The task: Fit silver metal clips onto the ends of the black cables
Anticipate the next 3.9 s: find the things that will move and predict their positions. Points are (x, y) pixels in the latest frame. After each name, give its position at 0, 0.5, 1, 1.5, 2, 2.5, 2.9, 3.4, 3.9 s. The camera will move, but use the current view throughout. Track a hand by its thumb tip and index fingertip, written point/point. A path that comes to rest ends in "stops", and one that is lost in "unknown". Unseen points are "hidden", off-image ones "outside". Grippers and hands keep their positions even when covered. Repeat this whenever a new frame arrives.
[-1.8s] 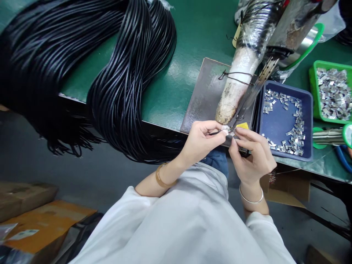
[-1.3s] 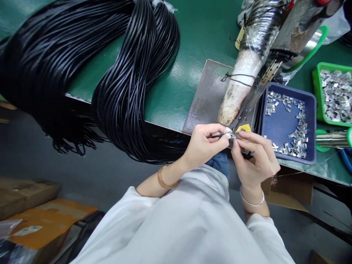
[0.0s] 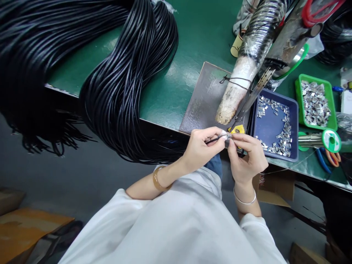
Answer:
single black cable: (216, 139) (214, 137) (217, 145) (221, 145) (219, 137) (218, 134) (218, 134) hidden hidden
tied bundle of black cables: (125, 62) (125, 62) (125, 62) (125, 62) (125, 62) (125, 62) (125, 62) (125, 62) (107, 56)
left hand: (225, 138)/(226, 141) (227, 136)/(227, 139) (228, 144)/(229, 146) (227, 146)/(229, 149) (231, 139)/(228, 140) (228, 134)/(227, 136) (227, 136)/(227, 137) (146, 110)/(152, 106) outside
right hand: (230, 140)/(232, 142) (228, 141)/(231, 142) (234, 144)/(234, 141) (238, 148)/(241, 144) (231, 143)/(233, 145) (230, 140)/(233, 141) (227, 145)/(229, 149) unknown

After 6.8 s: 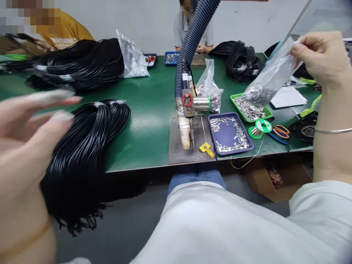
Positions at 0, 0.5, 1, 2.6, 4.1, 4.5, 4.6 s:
small clear bag of metal clips: (267, 81) (200, 116) (125, 157) (141, 150) (133, 159) stops
blue plastic tray: (229, 133) (229, 133) (229, 133) (232, 132) (122, 85) (115, 93) (114, 94)

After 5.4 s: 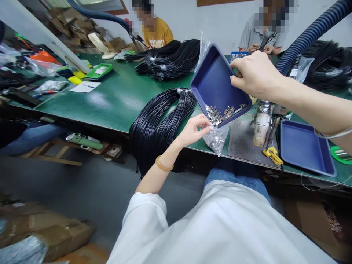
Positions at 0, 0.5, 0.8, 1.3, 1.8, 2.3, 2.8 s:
left hand: (213, 129)/(212, 130) (213, 129)/(211, 129) (213, 129)/(211, 129) (228, 118)/(233, 114) (227, 123)/(224, 126) (208, 132)/(210, 129) (206, 129)/(206, 132)
right hand: (234, 77)/(236, 81) (230, 80)/(226, 82) (232, 82)/(224, 77) (232, 87)/(224, 71) (232, 87)/(224, 72) (243, 94)/(241, 58) (252, 104)/(246, 69)

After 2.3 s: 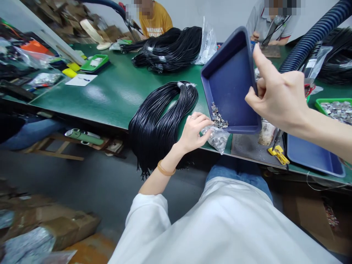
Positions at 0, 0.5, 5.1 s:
blue plastic tray: (232, 82) (235, 80) outside
right hand: (253, 88)/(253, 45) (264, 100)/(262, 57) outside

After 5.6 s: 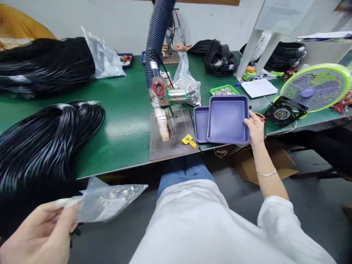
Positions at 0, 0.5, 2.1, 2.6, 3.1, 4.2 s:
small clear bag of metal clips: hidden (133, 193) (248, 57) (242, 76) (246, 70) (246, 70)
blue plastic tray: (228, 120) (225, 114) (212, 119) stops
right hand: (244, 119)/(247, 109) (240, 111)/(241, 103) (254, 44)/(251, 54) (248, 69)/(254, 66) (238, 93)/(241, 95) (240, 84)/(242, 86)

